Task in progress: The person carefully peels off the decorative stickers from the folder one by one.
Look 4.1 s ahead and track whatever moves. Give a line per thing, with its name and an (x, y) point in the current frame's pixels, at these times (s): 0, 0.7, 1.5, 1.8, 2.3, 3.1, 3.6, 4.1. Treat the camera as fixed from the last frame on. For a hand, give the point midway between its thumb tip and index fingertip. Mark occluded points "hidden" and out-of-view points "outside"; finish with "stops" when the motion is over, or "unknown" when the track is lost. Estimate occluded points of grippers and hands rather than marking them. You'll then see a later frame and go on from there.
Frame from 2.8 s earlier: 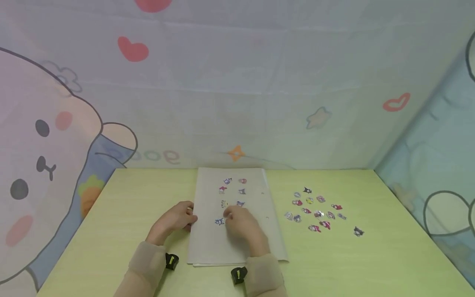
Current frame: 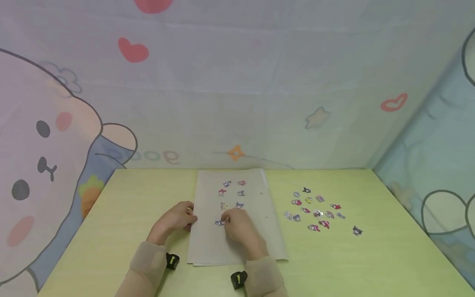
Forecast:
purple cartoon sticker: (219, 223) (218, 223) (218, 220) (220, 219) (243, 202) (284, 200) (281, 201) hidden
right hand: (232, 216) (230, 216) (227, 215) (230, 215) (252, 201) (284, 192) (283, 196) unknown

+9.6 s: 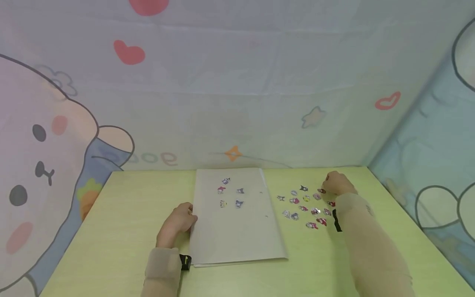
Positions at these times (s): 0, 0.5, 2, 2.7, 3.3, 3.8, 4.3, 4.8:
purple pointy-eared sticker: (239, 204) (239, 204) (239, 204) (238, 203) (239, 202) (240, 202) (264, 188) (292, 187)

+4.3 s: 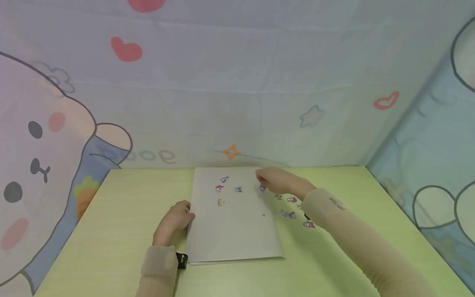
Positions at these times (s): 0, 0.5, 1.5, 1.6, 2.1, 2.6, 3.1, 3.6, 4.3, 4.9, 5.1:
purple pointy-eared sticker: (262, 187) (290, 186) (281, 187) stops
small dark-eared sticker: (238, 190) (238, 190) (238, 190) (238, 190) (238, 190) (238, 190) (238, 191) (238, 191) (238, 189) (261, 174) (274, 169)
right hand: (267, 181) (291, 178) (283, 183) (283, 182) (274, 178) (247, 183) (245, 186) (245, 186) (246, 185) (266, 171) (279, 167)

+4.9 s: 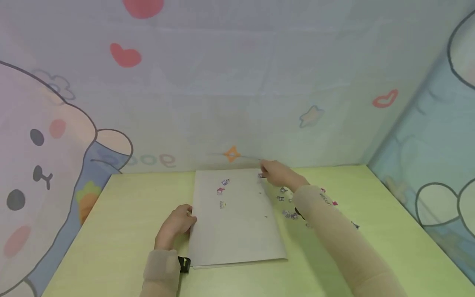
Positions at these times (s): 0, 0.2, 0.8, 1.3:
small dark-eared sticker: (262, 175) (275, 170) (290, 179) (292, 181)
right hand: (267, 172) (279, 168) (294, 175) (295, 177)

